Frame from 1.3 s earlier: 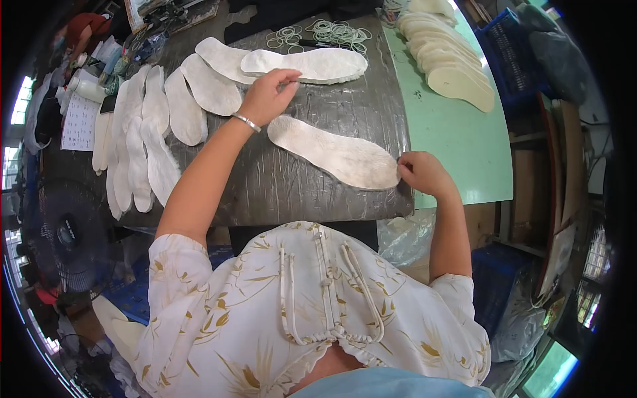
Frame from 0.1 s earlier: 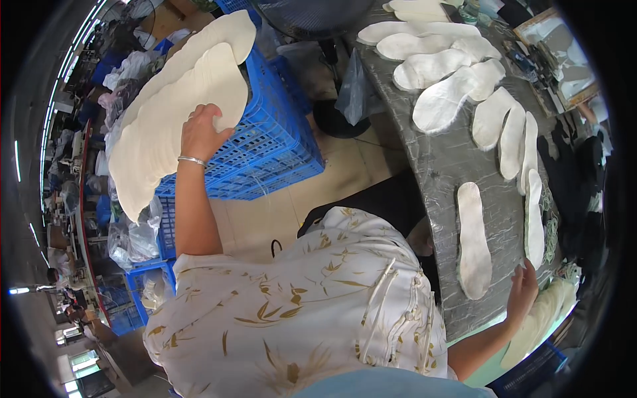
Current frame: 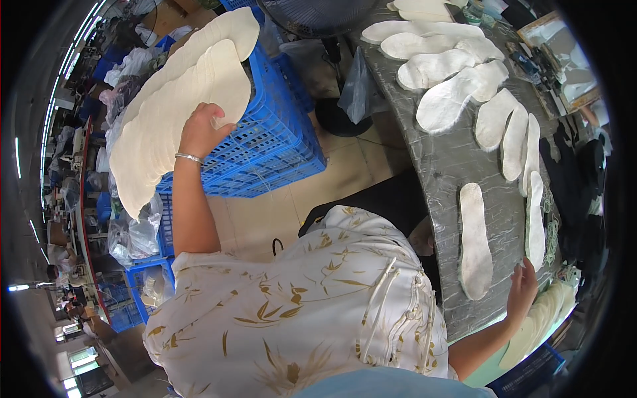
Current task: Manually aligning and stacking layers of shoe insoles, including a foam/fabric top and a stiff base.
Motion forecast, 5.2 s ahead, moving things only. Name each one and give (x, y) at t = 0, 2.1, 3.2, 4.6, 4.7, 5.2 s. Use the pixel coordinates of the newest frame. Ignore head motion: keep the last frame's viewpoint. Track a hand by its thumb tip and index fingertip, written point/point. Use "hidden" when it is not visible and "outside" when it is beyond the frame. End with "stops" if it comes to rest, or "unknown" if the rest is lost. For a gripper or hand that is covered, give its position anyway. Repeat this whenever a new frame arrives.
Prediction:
beige stiff insole base: (179, 121) (567, 300) (471, 257) (469, 249) stops
left hand: (225, 126)/(217, 117) (513, 217)/(514, 227) (454, 203)/(450, 203) (452, 196)/(448, 199) (450, 196)/(447, 198) (445, 190)/(439, 192)

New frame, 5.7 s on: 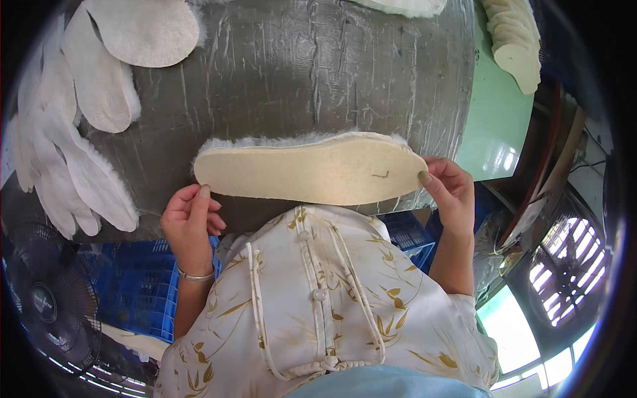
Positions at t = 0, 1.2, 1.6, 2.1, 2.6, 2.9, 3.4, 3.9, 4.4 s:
white fleece insole layer: (304, 139) (304, 139) hidden hidden hidden (292, 131) (360, 170) (195, 137) (235, 118)
beige stiff insole base: (311, 170) (316, 159) (317, 165) (315, 165) (319, 169) (324, 171) (444, 252) (275, 277) (334, 205)
left hand: (202, 188)/(205, 187) (233, 194)/(220, 188) (373, 178)/(387, 162) (362, 167)/(375, 155) (363, 168)/(383, 150) (367, 168)/(388, 155) (388, 283)/(414, 270) unknown
right hand: (424, 176)/(421, 172) (406, 158)/(401, 155) (400, 142)/(395, 146) (393, 140)/(392, 131) (410, 136)/(399, 122) (414, 137)/(397, 122) (461, 244)/(468, 228) (482, 327)/(476, 302) (401, 287)/(400, 221)

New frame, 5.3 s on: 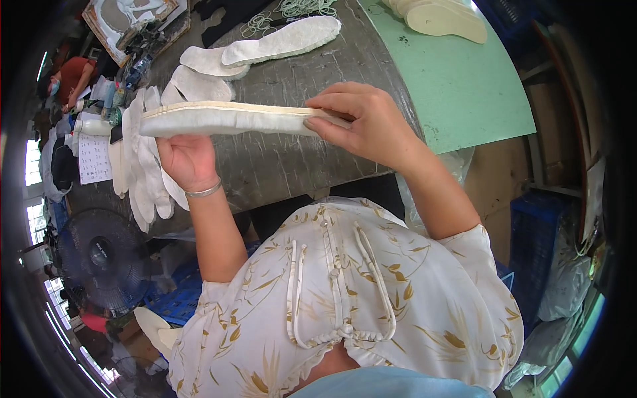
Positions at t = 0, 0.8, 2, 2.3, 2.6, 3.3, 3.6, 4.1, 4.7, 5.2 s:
white fleece insole layer: (244, 122) (255, 125) (288, 101) (301, 114) (303, 103) (306, 106) (300, 108) (289, 109) (279, 108) (296, 101)
beige stiff insole base: (244, 107) (256, 110) (294, 111) (304, 120) (308, 115) (309, 117) (300, 117) (291, 119) (283, 120) (298, 115)
left hand: (154, 133)/(158, 113) (158, 141)/(160, 124) (224, 122)/(226, 124) (292, 129)/(287, 95) (293, 119)/(298, 100) (301, 118)/(302, 107) (302, 116)/(298, 109) (286, 122)/(286, 112) (237, 136)/(237, 128) (234, 136)/(233, 130)
right hand: (314, 123)/(313, 108) (348, 121)/(340, 106) (353, 104)/(349, 97) (360, 114)/(355, 105) (337, 115)/(330, 96) (325, 114)/(321, 107) (315, 118)/(310, 106) (306, 117)/(302, 110) (348, 107)/(346, 98) (369, 108)/(374, 100)

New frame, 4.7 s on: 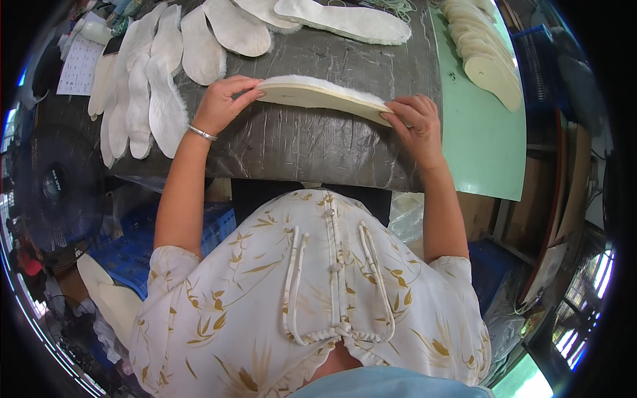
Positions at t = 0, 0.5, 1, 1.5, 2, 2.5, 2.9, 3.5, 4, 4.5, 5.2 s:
white fleece insole layer: (320, 85) (337, 84) (358, 93) (350, 80) (402, 77) (378, 92) (383, 94) (356, 104) (364, 102) (368, 100) (370, 91)
beige stiff insole base: (318, 99) (333, 99) (354, 105) (345, 95) (378, 94) (366, 68) (371, 68) (344, 99) (350, 97) (354, 94) (352, 89)
left hand: (259, 94)/(262, 84) (253, 91)/(253, 84) (264, 99)/(266, 91) (260, 103)/(257, 84) (379, 119)/(398, 64) (384, 100)/(380, 16) (389, 87)/(377, 11) (362, 33)/(372, 24) (368, 40)/(366, 15) (377, 52)/(370, 11) (368, 77)/(370, 15)
right hand: (388, 116)/(391, 107) (403, 124)/(409, 118) (410, 124)/(427, 102) (406, 117)/(408, 108) (394, 119)/(397, 108) (420, 77)/(398, 65) (434, 67)/(409, 53) (402, 50)/(384, 33) (390, 40)/(380, 37) (400, 39)/(385, 40) (418, 57)/(420, 35)

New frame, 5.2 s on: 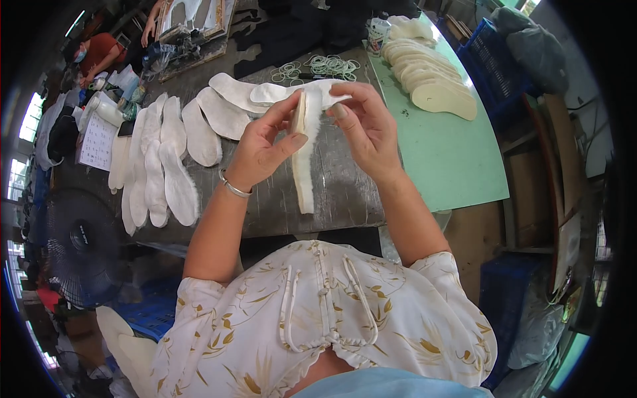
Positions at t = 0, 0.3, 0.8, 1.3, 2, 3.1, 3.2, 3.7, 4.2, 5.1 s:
white fleece insole layer: (310, 147) (300, 166) (309, 169) (291, 160) (307, 155) (312, 143) (313, 141) (317, 144) (314, 149) (302, 151)
beige stiff insole base: (298, 149) (289, 165) (298, 169) (269, 148) (287, 141) (318, 98) (316, 102) (315, 108) (309, 111) (298, 114)
left hand: (305, 138)/(301, 93) (303, 151)/(309, 106) (308, 157)/(316, 106) (289, 107)/(288, 122) (298, 100)/(302, 115) (306, 96)/(314, 101) (302, 101)/(309, 103) (299, 113)/(307, 112) (297, 123)/(308, 113) (272, 121)/(284, 112)
right hand: (332, 112)/(329, 96) (324, 124)/(311, 110) (328, 131)/(326, 120) (313, 135)/(301, 118) (317, 127)/(310, 108) (329, 125)/(329, 104) (330, 125)/(331, 101) (337, 124)/(336, 117) (332, 127)/(332, 120) (325, 139)/(322, 132)

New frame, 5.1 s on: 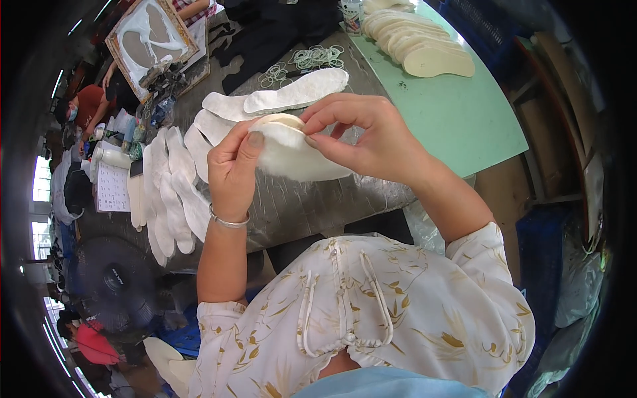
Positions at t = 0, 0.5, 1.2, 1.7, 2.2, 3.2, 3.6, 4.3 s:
white fleece insole layer: (297, 156) (293, 157) (294, 161) (296, 152) (311, 153) (235, 198) (241, 192) (306, 174)
beige stiff insole base: (283, 120) (279, 124) (284, 129) (288, 120) (302, 126) (231, 188) (238, 182) (303, 167)
left hand: (259, 135)/(271, 122) (250, 144)/(258, 123) (223, 119)/(245, 109) (275, 131)/(282, 121) (300, 161)/(300, 142) (292, 169)/(298, 155) (295, 167)/(302, 152) (298, 175)/(298, 168)
right hand: (315, 140)/(310, 133) (311, 137)/(313, 132) (308, 125)/(292, 122) (306, 133)/(300, 118) (344, 126)/(332, 116) (317, 160)/(309, 152) (327, 158)/(317, 149) (329, 168)/(324, 156)

